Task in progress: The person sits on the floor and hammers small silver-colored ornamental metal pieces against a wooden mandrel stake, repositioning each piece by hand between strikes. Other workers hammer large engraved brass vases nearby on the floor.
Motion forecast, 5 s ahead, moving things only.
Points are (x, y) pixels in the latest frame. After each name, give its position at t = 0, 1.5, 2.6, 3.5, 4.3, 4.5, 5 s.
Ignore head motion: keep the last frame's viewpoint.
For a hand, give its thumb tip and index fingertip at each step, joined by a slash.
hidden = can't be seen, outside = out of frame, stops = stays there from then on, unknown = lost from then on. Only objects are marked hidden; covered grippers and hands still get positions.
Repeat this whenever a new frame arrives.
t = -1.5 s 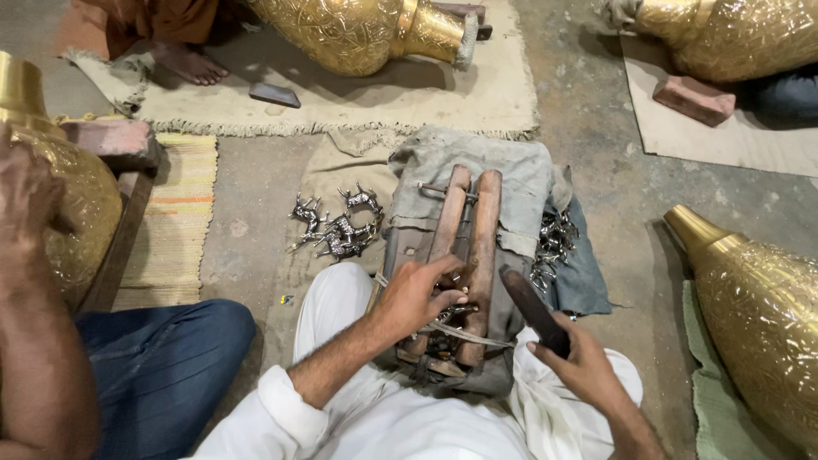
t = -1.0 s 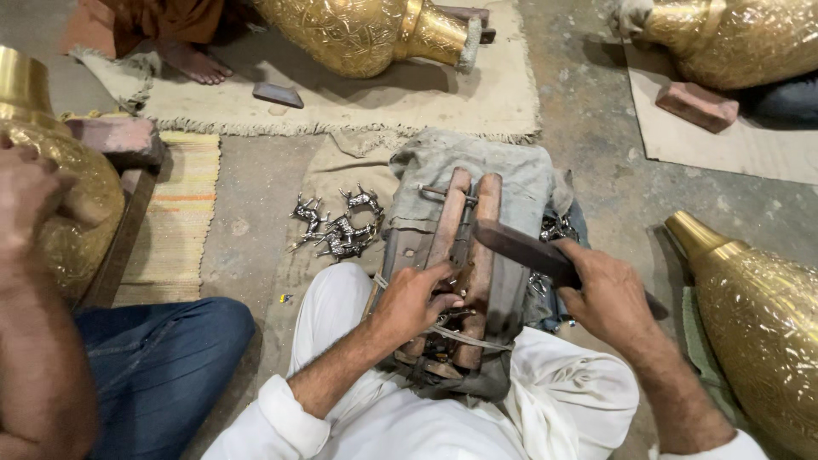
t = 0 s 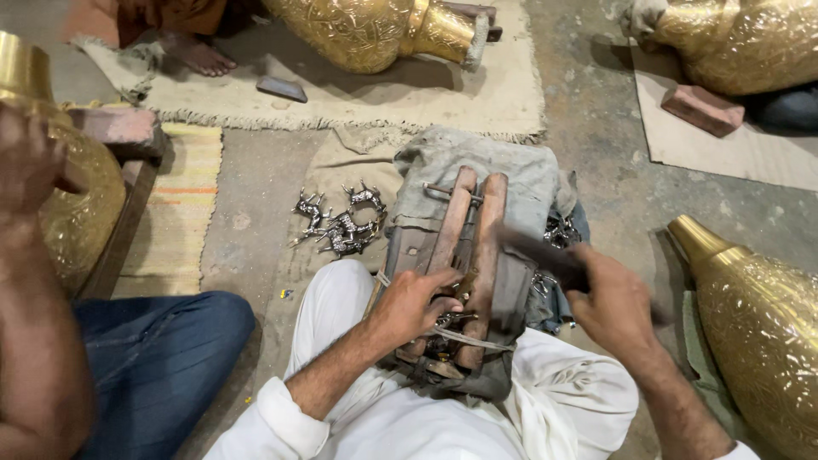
dark wooden striking stick: (575, 271) (580, 294) hidden hidden hidden hidden hidden
small metal chisel: (458, 286) (457, 292) hidden hidden (449, 360) (439, 347) (412, 336)
gray cord strap: (460, 337) (460, 337) (421, 314) (426, 319) (433, 310) (452, 326) (450, 342)
left hand: (461, 306)/(461, 275) (454, 314)/(461, 284) (397, 245)/(406, 241) (372, 296)/(372, 271) (470, 355)/(458, 331) (443, 339)/(438, 317) (427, 348)/(421, 328)
right hand: (573, 291)/(570, 252) (579, 301)/(568, 269) (460, 353)/(473, 330) (457, 355)/(471, 346) (462, 369)/(479, 328) (453, 368)/(475, 323) (467, 360)/(479, 323)

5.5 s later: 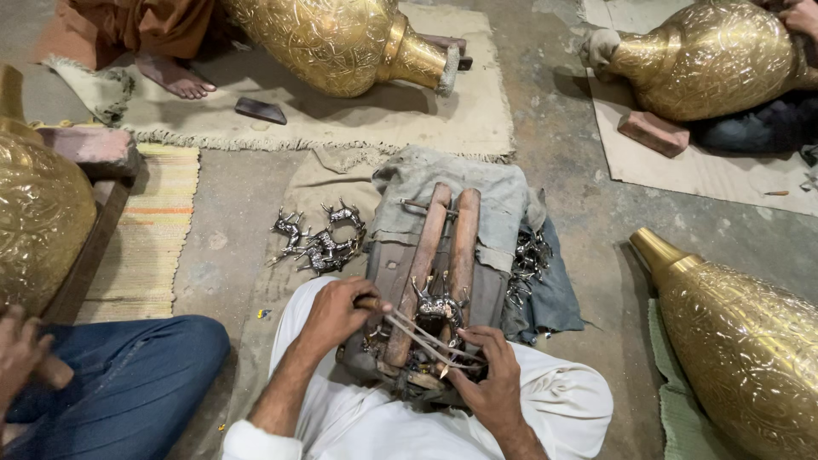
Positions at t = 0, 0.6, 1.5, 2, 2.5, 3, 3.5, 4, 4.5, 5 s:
small metal chisel: (371, 303) (384, 269) (393, 283) (307, 263) hidden hidden hidden hidden (356, 250) (331, 264)
gray cord strap: (424, 340) (426, 326) (431, 326) (415, 293) (421, 288) (420, 289) (418, 286) (419, 286) (422, 284) (441, 313)
left hand: (387, 311)/(374, 306) (401, 282)/(378, 284) (411, 301)/(397, 288) (322, 268)/(323, 256) (397, 259)/(400, 247) (393, 257)/(387, 244) (391, 273)/(386, 259) (390, 264)/(369, 254) (373, 249)/(365, 236) (343, 273)/(337, 255)
right hand: (450, 370)/(464, 334) (445, 363)/(462, 329) (444, 361)/(464, 334) (438, 360)/(465, 334) (441, 356)/(468, 330) (440, 355)/(467, 329) (442, 356)/(469, 329) (441, 358)/(467, 331) (452, 367)/(467, 332) (503, 324)/(507, 310)

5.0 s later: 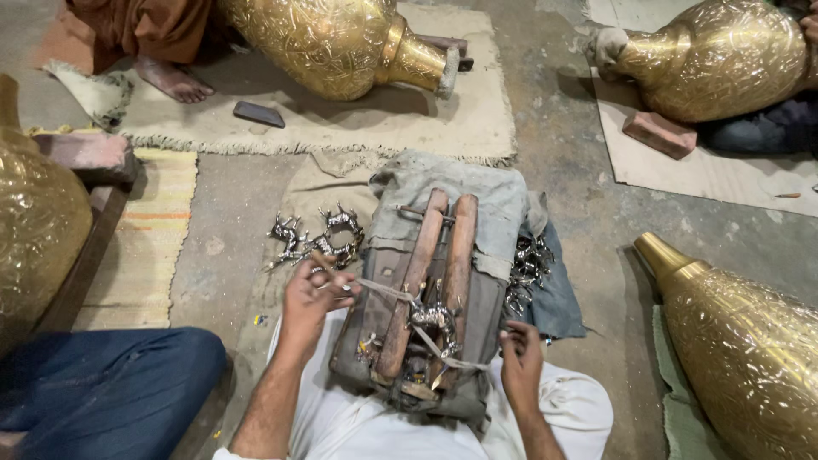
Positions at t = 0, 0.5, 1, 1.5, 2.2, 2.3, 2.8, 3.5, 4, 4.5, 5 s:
dark wooden striking stick: hidden hidden (539, 360) (560, 327) (570, 328) (571, 329) (565, 340) (572, 337) (554, 335) (537, 315) (539, 288)
small metal chisel: (329, 270) (402, 280) (436, 291) (469, 300) (472, 302) (472, 302) (473, 303) (472, 304) (414, 285) (415, 285) (437, 281)
left hand: (340, 279)/(334, 261) (414, 294)/(412, 275) (459, 306)/(462, 278) (465, 315)/(475, 285) (465, 318)/(471, 292) (468, 319)/(472, 292) (465, 322)/(472, 292) (461, 326)/(471, 294) (435, 300)/(425, 276) (434, 295)/(428, 271) (444, 302)/(439, 269)
right hand: (503, 331)/(508, 316) (486, 321)/(463, 317) (525, 344)/(513, 332) (541, 348)/(545, 329) (561, 344)/(567, 316) (567, 346)/(572, 316) (560, 359)/(567, 332) (563, 352)/(577, 319) (544, 343)/(538, 342) (524, 333)/(524, 310) (529, 307)/(529, 282)

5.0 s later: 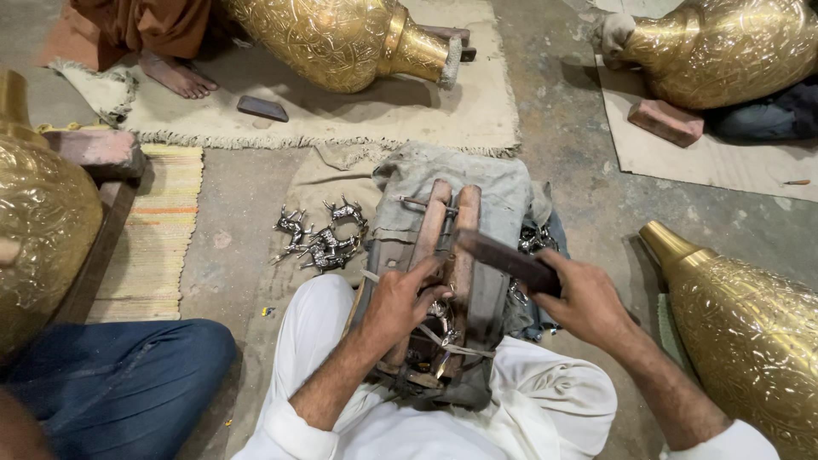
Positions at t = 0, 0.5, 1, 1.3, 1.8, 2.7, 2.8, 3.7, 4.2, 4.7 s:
dark wooden striking stick: (543, 277) (556, 259) (564, 268) (563, 268) (565, 256) (555, 272) (553, 263) (562, 253) (564, 268) (548, 273)
small metal chisel: (441, 271) (448, 276) (449, 278) (451, 277) (442, 274) (444, 272) (443, 273) (448, 275) (442, 277) (408, 254)
left hand: (448, 292)/(443, 259) (447, 293)/(449, 257) (449, 296)/(448, 266) (450, 297)/(450, 264) (446, 289)/(444, 258) (443, 289)/(442, 260) (442, 289)/(442, 259) (444, 294)/(448, 261) (447, 292)/(448, 261) (419, 265)/(413, 248)
right hand: (533, 296)/(533, 272) (555, 282)/(548, 239) (563, 286)/(551, 241) (560, 281)/(553, 243) (562, 272)/(560, 236) (547, 287)/(542, 259) (547, 278)/(543, 243) (558, 277)/(556, 247) (559, 283)/(548, 243) (541, 291)/(533, 252)

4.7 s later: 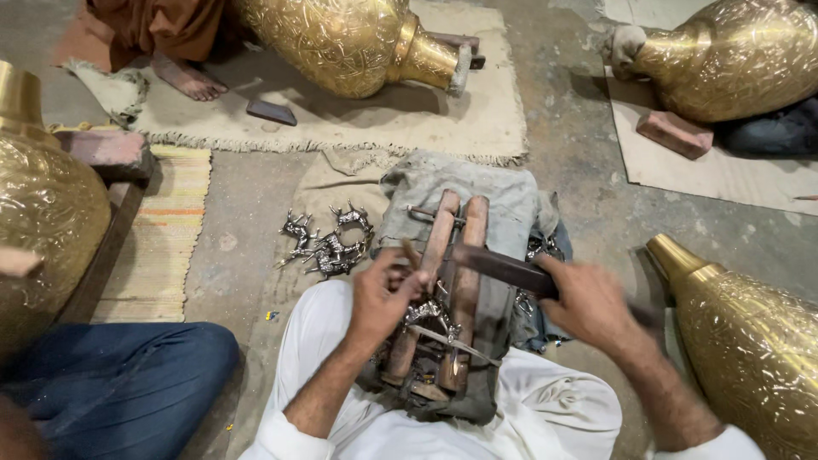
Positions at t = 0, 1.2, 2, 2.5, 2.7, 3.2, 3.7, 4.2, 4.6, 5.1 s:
dark wooden striking stick: (555, 285) (497, 350) (558, 335) (602, 312) (607, 315) (605, 324) (586, 322) (602, 311) (610, 310) (601, 306)
small metal chisel: (414, 262) (434, 259) (465, 292) (475, 301) (476, 301) (465, 300) (465, 310) (464, 310) (467, 312) (471, 316)
left hand: (424, 274)/(419, 256) (451, 269)/(443, 253) (468, 315)/(467, 280) (470, 314)/(472, 292) (472, 316)/(477, 291) (462, 310)/(476, 288) (455, 325)/(470, 293) (464, 322)/(470, 297) (463, 326)/(472, 296) (456, 329)/(475, 303)
right hand: (547, 302)/(539, 263) (456, 367)/(478, 348) (537, 351)/(544, 325) (594, 321)/(586, 283) (596, 325)/(598, 287) (596, 338)/(590, 299) (576, 337)/(575, 305) (594, 318)/(585, 287) (600, 310)/(588, 283) (599, 320)/(591, 285)

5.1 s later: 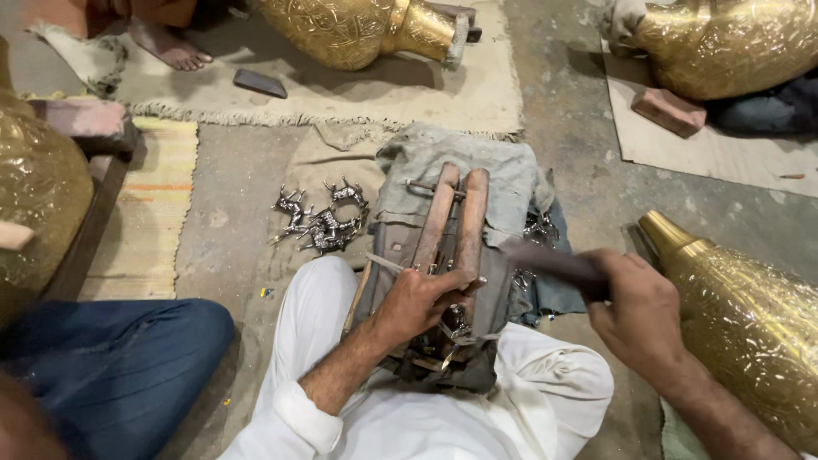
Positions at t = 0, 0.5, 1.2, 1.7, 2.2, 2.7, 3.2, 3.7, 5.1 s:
dark wooden striking stick: (598, 279) (620, 270) (570, 274) (565, 220) (578, 221) (581, 222) (548, 206) (569, 239) (577, 232)
small metal chisel: (469, 290) (468, 287) (439, 275) (437, 275) (440, 276) (438, 280) stops
left hand: (454, 303)/(473, 277) (461, 297)/(471, 273) (453, 284)/(449, 268) (452, 285)/(441, 268) (453, 286)/(446, 269) (454, 287)/(444, 273) (450, 285)/(440, 264) (448, 297)/(443, 282) (452, 297)/(446, 281)
right hand: (595, 292)/(589, 258) (599, 279)/(595, 258) (557, 292)/(550, 251) (549, 225)/(531, 214) (554, 226)/(535, 200) (555, 231)/(538, 207) (542, 218)/(535, 192) (559, 253)/(532, 225) (555, 237)/(540, 215)

